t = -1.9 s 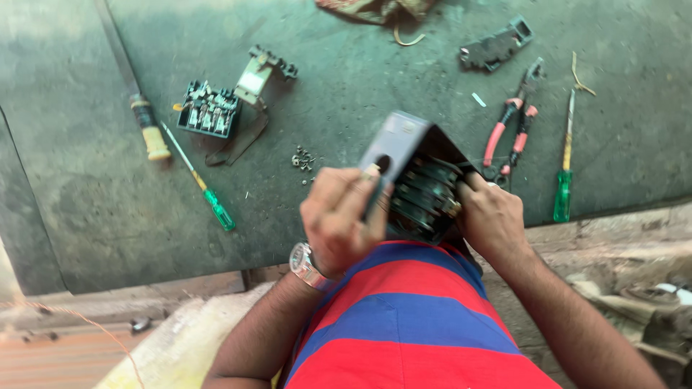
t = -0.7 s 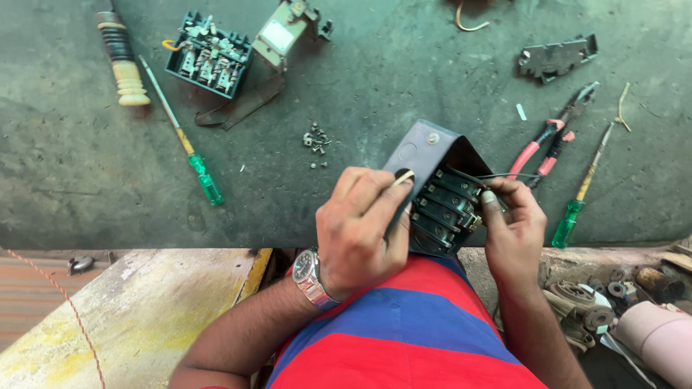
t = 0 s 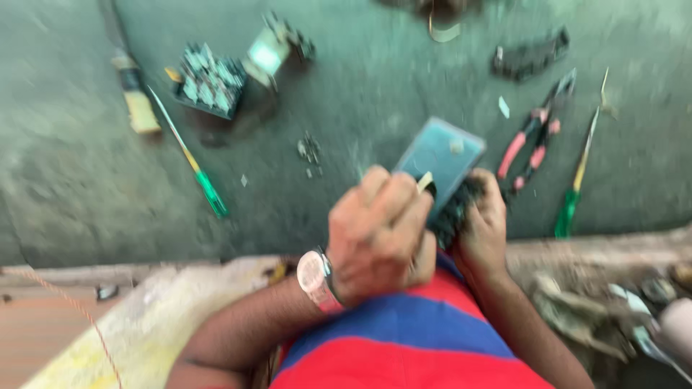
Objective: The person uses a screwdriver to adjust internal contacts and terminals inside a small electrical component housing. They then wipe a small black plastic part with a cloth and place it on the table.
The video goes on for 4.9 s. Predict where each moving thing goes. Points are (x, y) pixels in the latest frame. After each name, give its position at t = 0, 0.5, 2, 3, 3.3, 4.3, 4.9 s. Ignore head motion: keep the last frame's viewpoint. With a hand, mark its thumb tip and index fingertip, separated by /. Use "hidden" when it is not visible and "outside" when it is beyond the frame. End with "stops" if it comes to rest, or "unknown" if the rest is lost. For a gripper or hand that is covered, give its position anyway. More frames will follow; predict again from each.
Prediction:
dark metal switch housing with contacts: (441, 184) (429, 179) (417, 254) (419, 253) (418, 252) (423, 248) (433, 243)
small cream-coloured stick: (423, 183) (412, 178) (325, 242) hidden hidden hidden hidden
left hand: (418, 218)/(427, 189) (409, 219)/(417, 191) (348, 273)/(348, 248) (350, 267)/(350, 245) (350, 265)/(349, 242) (403, 283)/(393, 252) (414, 283)/(455, 230)
right hand: (461, 188)/(465, 168) (456, 185)/(459, 163) (470, 234)/(470, 224) (462, 258)/(446, 234) (456, 259)/(440, 234) (448, 239)/(429, 225) (446, 232)/(426, 217)

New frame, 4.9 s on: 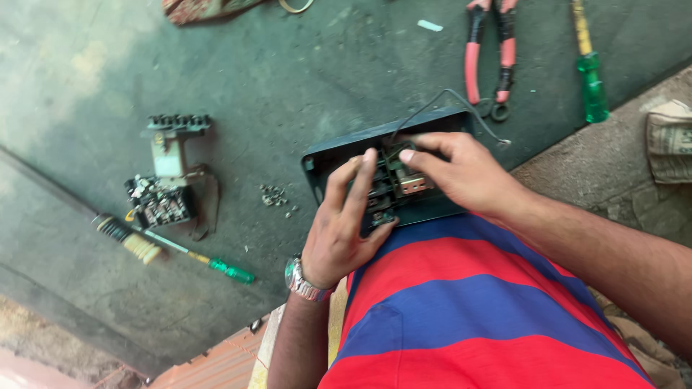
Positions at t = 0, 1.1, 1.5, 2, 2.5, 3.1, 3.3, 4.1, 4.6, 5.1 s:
dark metal switch housing with contacts: (391, 176) (387, 171) (383, 173) (381, 171) (377, 168) (414, 150) (381, 146) (403, 152) (401, 149) (394, 148)
small cream-coloured stick: hidden (350, 176) (349, 173) (351, 169) (341, 166) (309, 166) (332, 161) hidden hidden hidden
left hand: (392, 224)/(372, 154) (397, 222)/(364, 164) (395, 221)/(360, 161) (393, 219)/(362, 157) (392, 219)/(348, 150) (309, 191)/(308, 169) (325, 186)/(323, 162) (344, 159)/(347, 152) (350, 152)/(356, 151) (339, 156)/(343, 156)
right hand: (406, 158)/(390, 152) (397, 165)/(385, 160) (401, 163)/(403, 141) (403, 164)/(389, 169) (405, 151)/(398, 135) (425, 136)/(423, 109) (428, 133)/(428, 106) (451, 135)/(455, 103) (440, 134)/(446, 101) (432, 143)/(433, 115)

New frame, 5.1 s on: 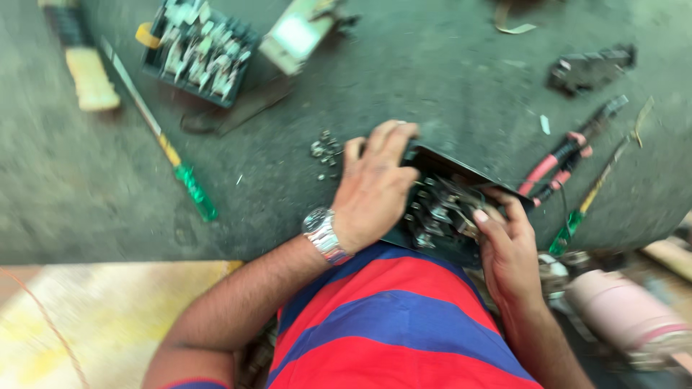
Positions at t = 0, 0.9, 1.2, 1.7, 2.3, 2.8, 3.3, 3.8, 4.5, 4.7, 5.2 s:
dark metal switch housing with contacts: (454, 205) (445, 222) (441, 221) (440, 227) (436, 238) (434, 243) stops
green-handled screwdriver: (592, 194) (592, 194) (592, 194) (592, 194) (535, 311) (519, 303) (497, 287) (513, 294) (502, 283) stops
left hand: (408, 187)/(405, 188) (410, 206)/(418, 195) (404, 206)/(411, 197) (411, 212)/(419, 203) (421, 217)/(433, 208) (423, 220)/(435, 212) stops
right hand: (479, 215)/(482, 191) (473, 222)/(462, 191) (468, 218)/(466, 186) (566, 235)/(583, 226) (506, 303)/(512, 291) (496, 299)/(500, 286) (480, 286)/(482, 270) (485, 287)/(493, 278) (475, 280)/(485, 271) (476, 281)/(486, 272) (482, 281)/(490, 270)

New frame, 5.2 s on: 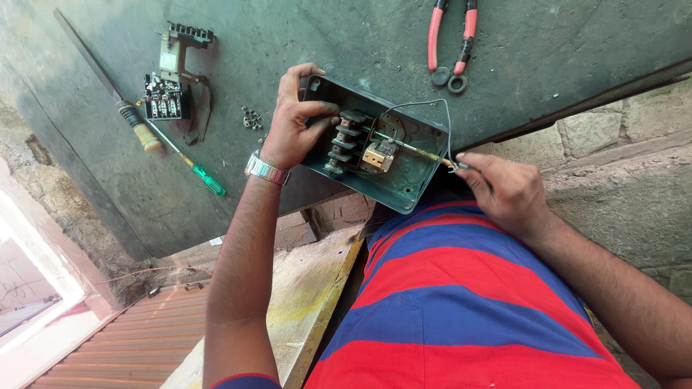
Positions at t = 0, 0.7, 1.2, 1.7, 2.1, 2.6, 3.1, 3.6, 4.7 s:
right hand: (458, 172)/(463, 156) (462, 172)/(470, 164) (461, 179)/(478, 171) (460, 177)/(474, 160) (461, 180)/(471, 159) (456, 179)/(464, 154) (452, 174)/(457, 148) (451, 167)/(454, 145) (449, 176)/(447, 158)

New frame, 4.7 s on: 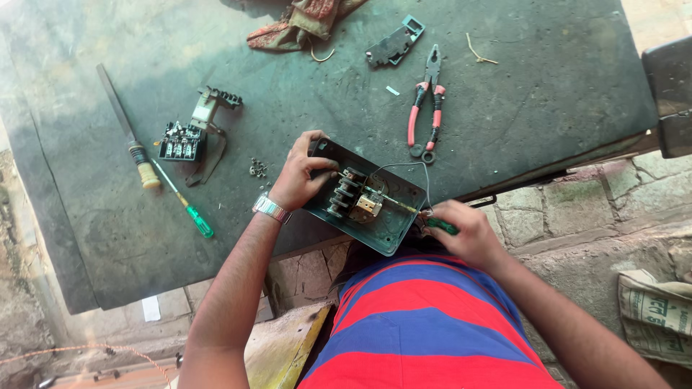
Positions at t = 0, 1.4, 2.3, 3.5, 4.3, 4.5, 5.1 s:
dark metal switch housing with contacts: (361, 196) (360, 196) (362, 197) (355, 196) (353, 196) (365, 185) (353, 172)
green-handled screwdriver: (413, 210) (412, 210) (412, 212) (414, 207) (432, 241) (424, 236) (415, 217)
small cream-coloured stick: (341, 174) hidden hidden hidden (319, 90) stops
left hand: (333, 180)/(336, 168) (329, 178)/(332, 166) (331, 177)/(335, 166) (327, 174)/(329, 164) (311, 140)/(304, 112) (332, 170)/(315, 139) (339, 186)/(307, 159)
right hand: (428, 232)/(427, 216) (426, 228)/(431, 212) (428, 229)/(427, 214) (428, 206)/(417, 207) (449, 256)/(441, 242) (443, 255)/(435, 235) (427, 226)/(422, 213)

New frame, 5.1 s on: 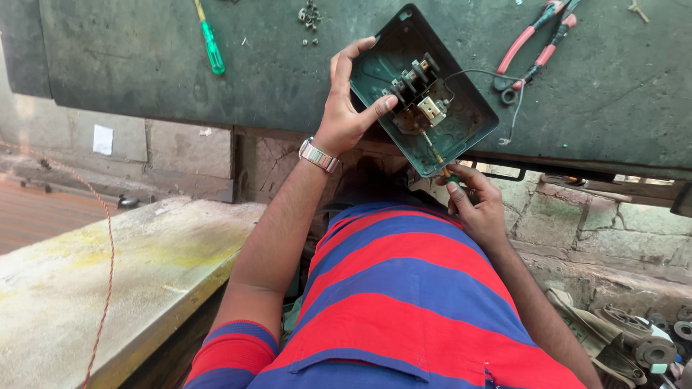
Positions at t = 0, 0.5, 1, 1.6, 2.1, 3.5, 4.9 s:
dark metal switch housing with contacts: (423, 92) (442, 79) (438, 67) (449, 79) (452, 70) (448, 73) (449, 65)
green-handled screwdriver: (444, 170) (442, 150) (441, 143) (448, 148) (446, 147) (450, 158) (449, 140)
left hand: (396, 101)/(369, 41) (410, 77)/(401, 11) (410, 59)/outside (432, 60)/outside (434, 62)/outside (432, 64)/(421, 53) (428, 55)/(413, 45)
right hand: (453, 186)/(452, 168) (445, 173)/(443, 160) (434, 165)/(443, 148) (446, 164)/(450, 143) (445, 169)/(453, 151) (445, 179)/(453, 162) (452, 162)/(457, 151)

